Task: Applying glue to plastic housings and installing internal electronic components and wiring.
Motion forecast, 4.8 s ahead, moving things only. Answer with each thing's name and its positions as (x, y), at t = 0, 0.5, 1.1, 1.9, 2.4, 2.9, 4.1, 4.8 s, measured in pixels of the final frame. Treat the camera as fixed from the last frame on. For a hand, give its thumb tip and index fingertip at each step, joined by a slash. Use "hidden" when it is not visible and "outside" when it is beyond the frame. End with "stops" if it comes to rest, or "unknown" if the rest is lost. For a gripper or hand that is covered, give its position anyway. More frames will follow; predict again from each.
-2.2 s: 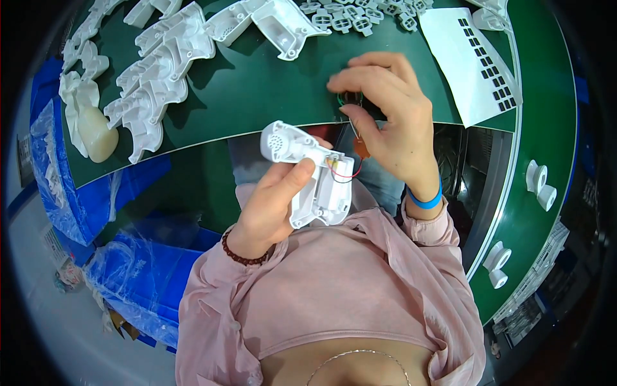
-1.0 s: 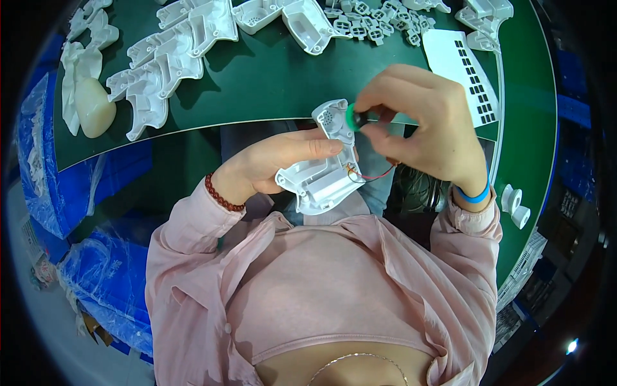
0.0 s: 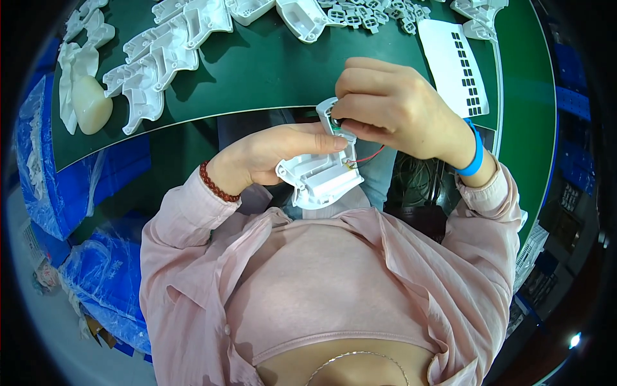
white housing half with speaker grille: (316, 164) (307, 162) (305, 148) (298, 143) (301, 145) (322, 153) (327, 160) (329, 156)
wired circuit board and speaker assembly: (339, 127) (334, 126) (337, 110) (329, 118) (331, 118) (359, 124) (340, 117) (340, 111)
white sheet with black pads: (455, 68) (423, 71) (393, 89) (438, 50) (446, 43) (456, 28) stops
left hand: (339, 139)/(356, 146) (337, 133)/(345, 142) (322, 115)/(305, 143) (306, 115)/(312, 139) (310, 116)/(314, 143) (337, 122)/(331, 146) (334, 129)/(330, 138) (339, 128)/(339, 140)
right hand: (355, 129)/(350, 115) (367, 132)/(346, 116) (377, 163)/(395, 104) (440, 55)/(454, 40) (440, 42)/(455, 29) (405, 103)/(421, 79) (363, 126)/(364, 109) (363, 113)/(364, 103)

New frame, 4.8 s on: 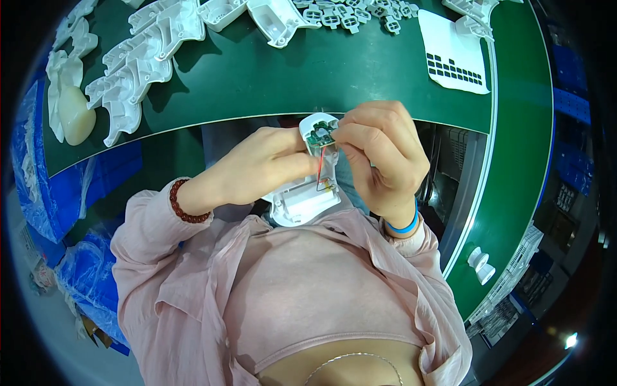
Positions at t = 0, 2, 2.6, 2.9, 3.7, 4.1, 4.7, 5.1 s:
white housing half with speaker grille: (308, 181) (307, 145) (305, 156) (302, 158) (320, 161) (314, 163) (309, 164) (310, 157)
wired circuit board and speaker assembly: (322, 135) (321, 118) (306, 119) (303, 124) (331, 130) (330, 151) stops
small gray plastic button: hidden hidden hidden (355, 23) (364, 66) (337, 140) (329, 147) (329, 138)
left hand: (320, 154)/(321, 164) (324, 133)/(331, 131) (308, 133)/(321, 133) (305, 135)/(317, 134) (333, 142)/(338, 139) (340, 165)/(334, 150) (338, 167)/(323, 150) (339, 163)/(326, 146)
right hand: (347, 139)/(347, 130) (341, 140)/(342, 135) (370, 46)/(364, 28) (357, 30)/(359, 12) (372, 79)/(372, 63) (348, 148)/(349, 128) (345, 152)/(341, 137) (339, 137)/(331, 107)

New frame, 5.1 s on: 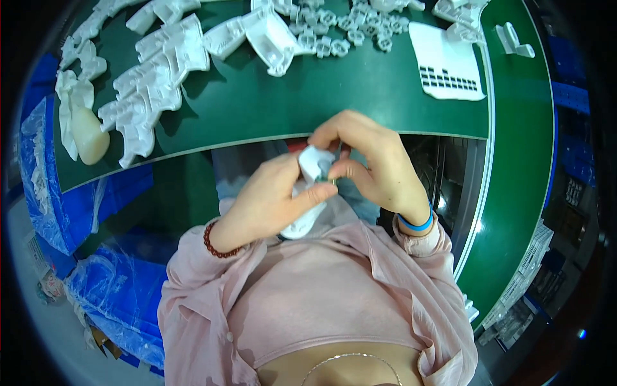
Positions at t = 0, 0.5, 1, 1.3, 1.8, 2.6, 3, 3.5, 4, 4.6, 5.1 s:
white housing half with speaker grille: (308, 185) (305, 177) (277, 176) (270, 183) (293, 176) (293, 176) (298, 183) (296, 186) (295, 174) (286, 163) (283, 154)
wired circuit board and speaker assembly: (324, 179) (323, 172) (272, 139) (259, 146) (294, 138) (289, 140) (296, 145) (294, 147) (307, 158) (313, 164) (311, 156)
small gray plastic button: (325, 169) (319, 158) (260, 132) (249, 138) (283, 130) (278, 133) (287, 138) (283, 140) (293, 153) (304, 162) (299, 153)
white housing cover half: hidden outside outside outside outside (437, 57) (401, 86) (385, 94) (382, 148) (349, 205) (335, 204)
left hand: (335, 191)/(323, 174) (330, 183)/(320, 163) (262, 149)/(298, 151) (250, 156)/(292, 151) (287, 151)/(315, 147) (284, 154)/(312, 149) (286, 155)/(321, 153) (281, 154)/(333, 166) (301, 176)/(323, 147) (322, 185)/(303, 144) (321, 173)/(301, 142)
right hand: (335, 167)/(325, 140) (333, 157)/(315, 135) (312, 55)/(302, 24) outside outside (440, 100)/(460, 64) (427, 83)/(436, 63) (394, 106)/(387, 76) (378, 160)/(382, 118) (358, 219)/(333, 155) (344, 231)/(321, 150)

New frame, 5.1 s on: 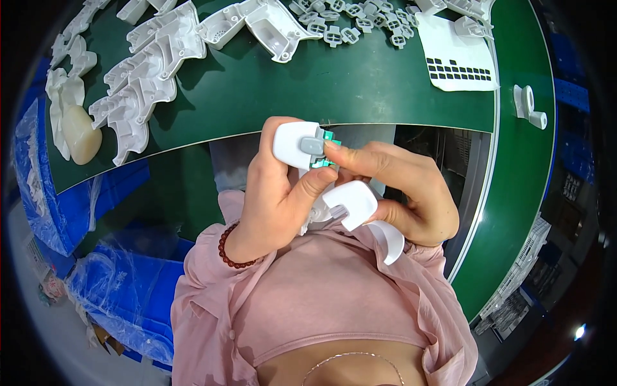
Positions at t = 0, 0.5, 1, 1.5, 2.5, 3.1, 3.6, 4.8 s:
white housing half with speaker grille: (293, 147) (296, 147) (291, 160) (293, 178) (292, 135) (319, 136) stops
wired circuit board and speaker assembly: (326, 151) (328, 149) (328, 160) (271, 159) (334, 135) (353, 134) (353, 133) (348, 133)
small gray plastic button: (311, 146) (311, 143) (308, 159) (254, 153) (317, 135) (342, 136) (346, 136) (341, 138)
white housing cover half: (359, 210) (403, 153) (396, 164) (426, 185) (380, 136) (365, 132) (359, 127) (349, 127)
left hand: (336, 169)/(313, 133) (331, 167)/(317, 126) (333, 188)/(307, 123) (255, 186)/(310, 129) (341, 158)/(304, 106) (359, 159)/(318, 111) (359, 161)/(314, 105) (351, 157)/(304, 107)
right hand: (362, 235)/(338, 145) (399, 156)/(405, 108) (390, 166)/(395, 118) (425, 192)/(450, 138) (377, 144)/(386, 106) (366, 143)/(372, 103) (363, 141)/(367, 99) (351, 141)/(355, 103)

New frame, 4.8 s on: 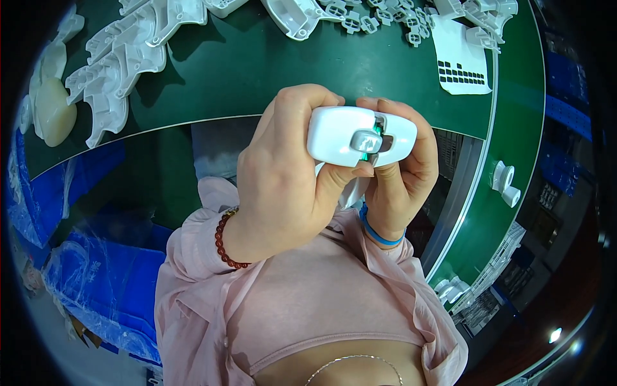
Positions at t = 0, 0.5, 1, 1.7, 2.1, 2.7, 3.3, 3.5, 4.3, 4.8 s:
white housing half with speaker grille: (333, 136) (336, 147) (401, 132) (505, 151) (503, 160) (522, 187) stops
small gray plastic button: (365, 142) (368, 154) (420, 118) hidden hidden hidden hidden hidden hidden hidden
white housing cover half: (397, 138) (393, 153) (423, 145) (513, 156) (509, 163) (520, 190) stops
white housing half with speaker grille: (282, 12) (282, 12) (282, 12) (282, 12) (282, 12) (271, 89) (287, 57) (285, 56) (318, 105) (355, 129)
white battery box with wired board and speaker: hidden hidden hidden hidden hidden hidden hidden hidden (488, 118) (379, 62)
left hand: (373, 164)/(327, 100) (380, 225)/(328, 103) (375, 193)/(342, 98) (348, 138)/(370, 103) (243, 20)/outside (234, 92)/(220, 42) (245, 48)/(267, 10) (243, 45)/(266, 9) (295, 104)/(360, 78) (380, 151)/(377, 94)
right hand: (375, 147)/(382, 104) (360, 155)/(374, 119) (406, 142)/(408, 98) (519, 170)/(520, 161) (514, 173)/(512, 182) (462, 51)/(472, 35) unknown

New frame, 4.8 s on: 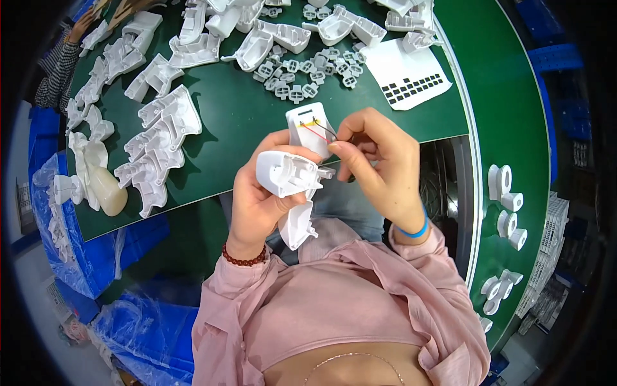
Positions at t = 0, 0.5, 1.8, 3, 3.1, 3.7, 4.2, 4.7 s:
white housing half with speaker grille: (294, 188) (280, 180) (272, 168) (253, 141) (245, 139) (176, 156) (294, 190) (286, 188)
white battery box with wired board and speaker: (310, 130) (332, 126) (322, 158) (289, 136) (281, 137) (224, 147) (313, 197) (303, 196)
left hand: (312, 199)/(313, 156) (265, 180)/(287, 133) (277, 171)/(282, 116) (251, 134)/(259, 110) (241, 134)/(254, 109) (188, 150)/(188, 124) (296, 184)/(309, 168) (282, 172)/(306, 165)
right hand: (336, 147)/(342, 138) (337, 154)/(338, 137) (324, 190)/(327, 173) (288, 171)/(295, 148) (280, 159)/(294, 141) (310, 159)/(301, 128) (311, 105)/(313, 82) (298, 102)/(299, 86)

